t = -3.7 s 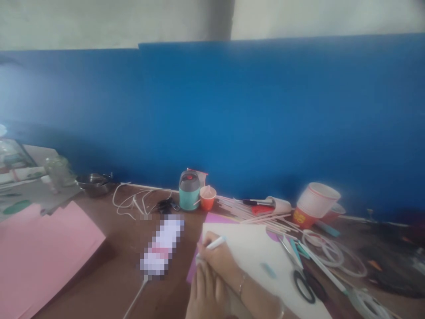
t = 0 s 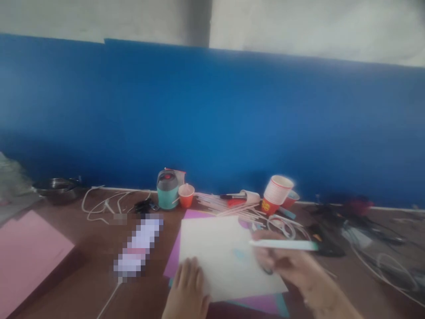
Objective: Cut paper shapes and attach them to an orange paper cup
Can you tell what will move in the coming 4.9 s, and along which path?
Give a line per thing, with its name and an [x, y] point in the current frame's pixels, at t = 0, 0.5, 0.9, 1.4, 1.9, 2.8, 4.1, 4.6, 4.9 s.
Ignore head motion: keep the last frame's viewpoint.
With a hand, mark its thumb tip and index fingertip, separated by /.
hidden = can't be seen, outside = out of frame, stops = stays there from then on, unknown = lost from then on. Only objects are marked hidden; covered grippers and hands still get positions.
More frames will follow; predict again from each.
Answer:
white marker with teal end: [282, 245] [197, 238] [192, 241] stops
right hand: [269, 248]/[254, 242] [182, 242]/[185, 244] [179, 246]/[185, 249] [179, 248]/[185, 250] [179, 246]/[185, 249] [182, 242]/[188, 246] [179, 253]/[185, 254] [178, 250]/[185, 252] [179, 249]/[185, 251]

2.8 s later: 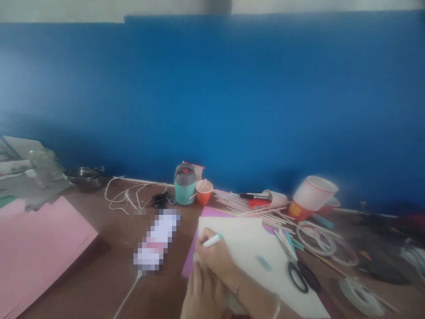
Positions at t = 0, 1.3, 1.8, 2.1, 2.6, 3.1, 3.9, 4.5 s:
right hand: [199, 241]/[206, 246] [197, 252]/[203, 254] [196, 249]/[203, 252] [197, 248]/[203, 251] [198, 246]/[205, 249] [199, 243]/[206, 248] [200, 248]/[207, 251] [200, 249]/[206, 252]

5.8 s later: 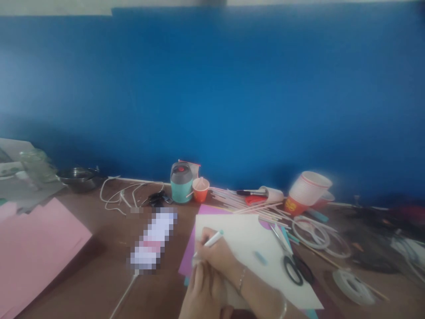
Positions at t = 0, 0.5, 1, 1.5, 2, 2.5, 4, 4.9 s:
white marker with teal end: [211, 241] [210, 242] [211, 241] [212, 239] [220, 231] [214, 240] [224, 222] [295, 260]
left hand: [218, 300]/[217, 268] [219, 300]/[216, 266] [218, 298]/[217, 269] [219, 301]/[216, 270] [215, 299]/[216, 269] [217, 300]/[217, 269] [219, 292]/[223, 266] [251, 254]/[254, 255]
right hand: [198, 245]/[205, 247] [197, 247]/[203, 249] [199, 245]/[205, 247] [201, 242]/[207, 245] [207, 231]/[213, 236] [202, 241]/[208, 245] [219, 214]/[225, 224] [285, 241]/[292, 260]

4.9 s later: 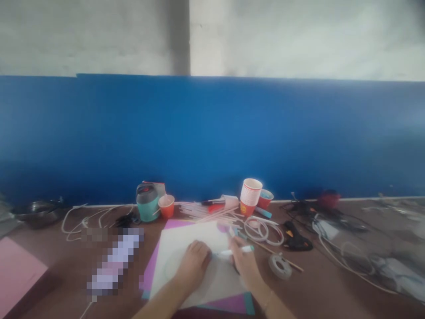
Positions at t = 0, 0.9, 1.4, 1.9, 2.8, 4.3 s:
white paper sheet: [211, 270] [211, 270] [211, 270] [190, 260] [189, 249] [189, 249]
left hand: [207, 256]/[210, 257] [212, 265]/[212, 268] [212, 266]/[213, 270] [219, 271]/[223, 271] [221, 263]/[222, 258] [207, 246]/[212, 239]
right hand: [228, 237]/[234, 253] [224, 239]/[227, 261] [224, 241]/[228, 262] [222, 245]/[227, 261] unknown

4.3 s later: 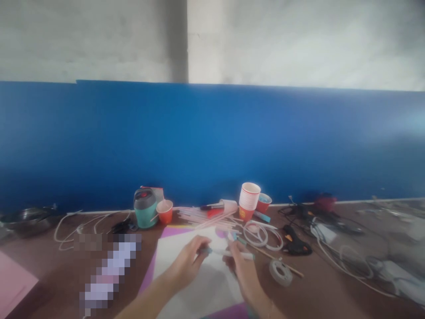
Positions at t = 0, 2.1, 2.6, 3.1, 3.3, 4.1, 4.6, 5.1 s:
white marker with teal end: [232, 254] [188, 222] stops
white marker with purple end: hidden [205, 198] [220, 260] [222, 264] [219, 261] [212, 245] [216, 249] [213, 254]
white paper sheet: [203, 279] [203, 279] [203, 279] [203, 279] [203, 279] [192, 277] [189, 267] [189, 266]
right hand: [229, 240]/[229, 255] [210, 201]/[208, 198] [216, 260]/[213, 265] [206, 253]/[214, 269] [205, 251]/[213, 266] [208, 236]/[205, 244] [208, 241]/[206, 247] [203, 248]/[207, 260]

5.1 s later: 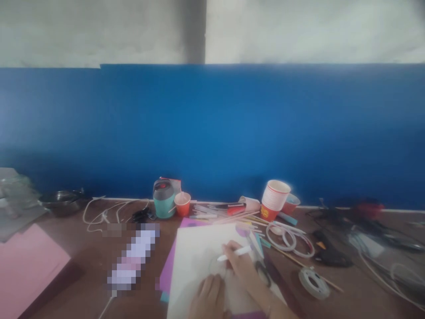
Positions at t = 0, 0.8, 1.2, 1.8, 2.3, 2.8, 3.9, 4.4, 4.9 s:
white marker with purple end: [234, 253] [238, 252] [233, 255] [240, 250] stops
small white round lid: hidden [215, 270] [214, 268] [212, 265] [214, 261] [214, 261] [219, 268] stops
left hand: [223, 311]/[225, 280] [221, 314]/[224, 283] [216, 313]/[223, 284] [214, 301]/[220, 277] [214, 299]/[221, 277] [213, 297]/[213, 277] [212, 295]/[224, 274] [209, 295]/[220, 279] [217, 300]/[224, 286]
right hand: [223, 245]/[227, 258] [225, 242]/[232, 255] [226, 242]/[227, 254] [229, 239]/[229, 251] [229, 240]/[229, 251] [230, 240]/[229, 251] stops

